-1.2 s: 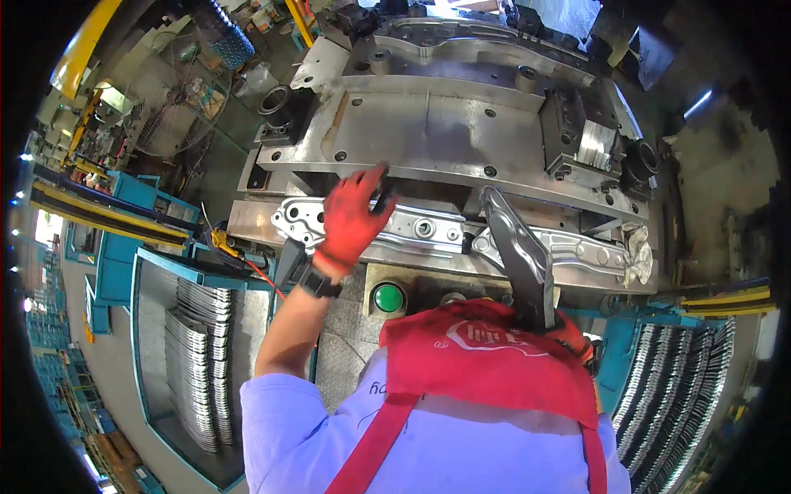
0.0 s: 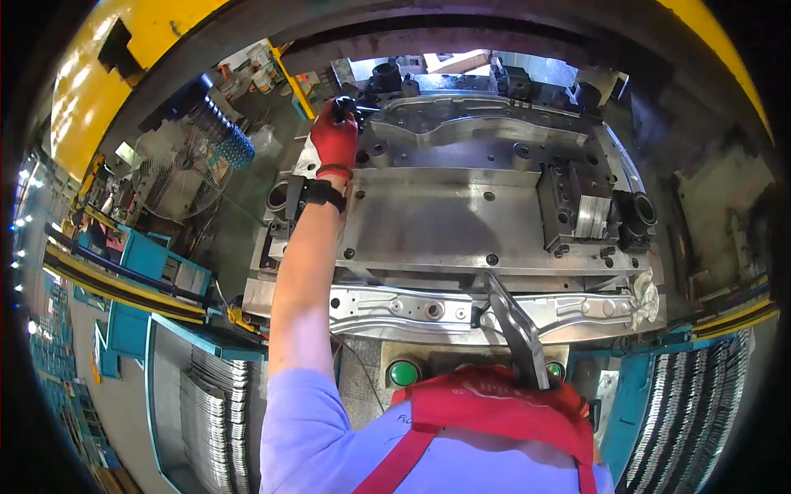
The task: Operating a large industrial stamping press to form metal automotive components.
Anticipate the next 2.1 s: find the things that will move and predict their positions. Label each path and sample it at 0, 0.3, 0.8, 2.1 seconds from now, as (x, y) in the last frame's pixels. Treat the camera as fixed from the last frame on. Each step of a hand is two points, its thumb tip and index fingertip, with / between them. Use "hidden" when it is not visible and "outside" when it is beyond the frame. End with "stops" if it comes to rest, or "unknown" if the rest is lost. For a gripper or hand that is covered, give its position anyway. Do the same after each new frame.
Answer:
stamped sheet metal bracket: (519, 332) (519, 335) hidden (480, 175)
left hand: (348, 112)/(342, 101) (362, 101)/(360, 90) (382, 101)/(377, 96) (411, 250)/(400, 218)

